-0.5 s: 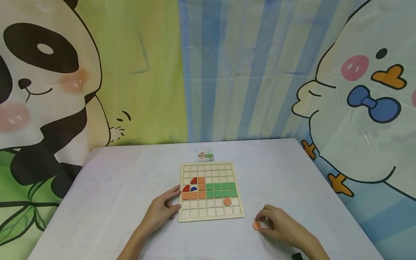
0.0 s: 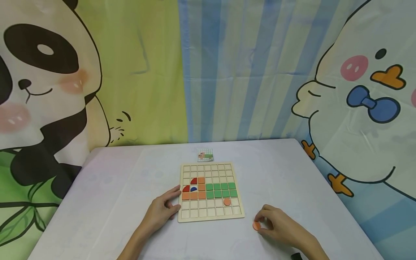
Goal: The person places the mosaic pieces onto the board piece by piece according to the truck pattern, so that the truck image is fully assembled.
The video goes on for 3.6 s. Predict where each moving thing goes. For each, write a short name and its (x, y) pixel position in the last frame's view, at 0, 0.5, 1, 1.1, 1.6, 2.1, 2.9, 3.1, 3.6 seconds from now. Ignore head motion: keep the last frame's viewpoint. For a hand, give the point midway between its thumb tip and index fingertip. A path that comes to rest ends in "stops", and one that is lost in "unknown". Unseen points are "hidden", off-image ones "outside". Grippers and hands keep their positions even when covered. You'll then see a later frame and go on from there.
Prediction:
round orange mosaic piece: (256, 225) (255, 223) (245, 215) (243, 214) (231, 208) (217, 206) (197, 204) (195, 204) (194, 204)
right hand: (254, 231) (252, 227) (243, 218) (241, 217) (230, 212) (215, 210) (196, 206) (194, 205) (191, 205)

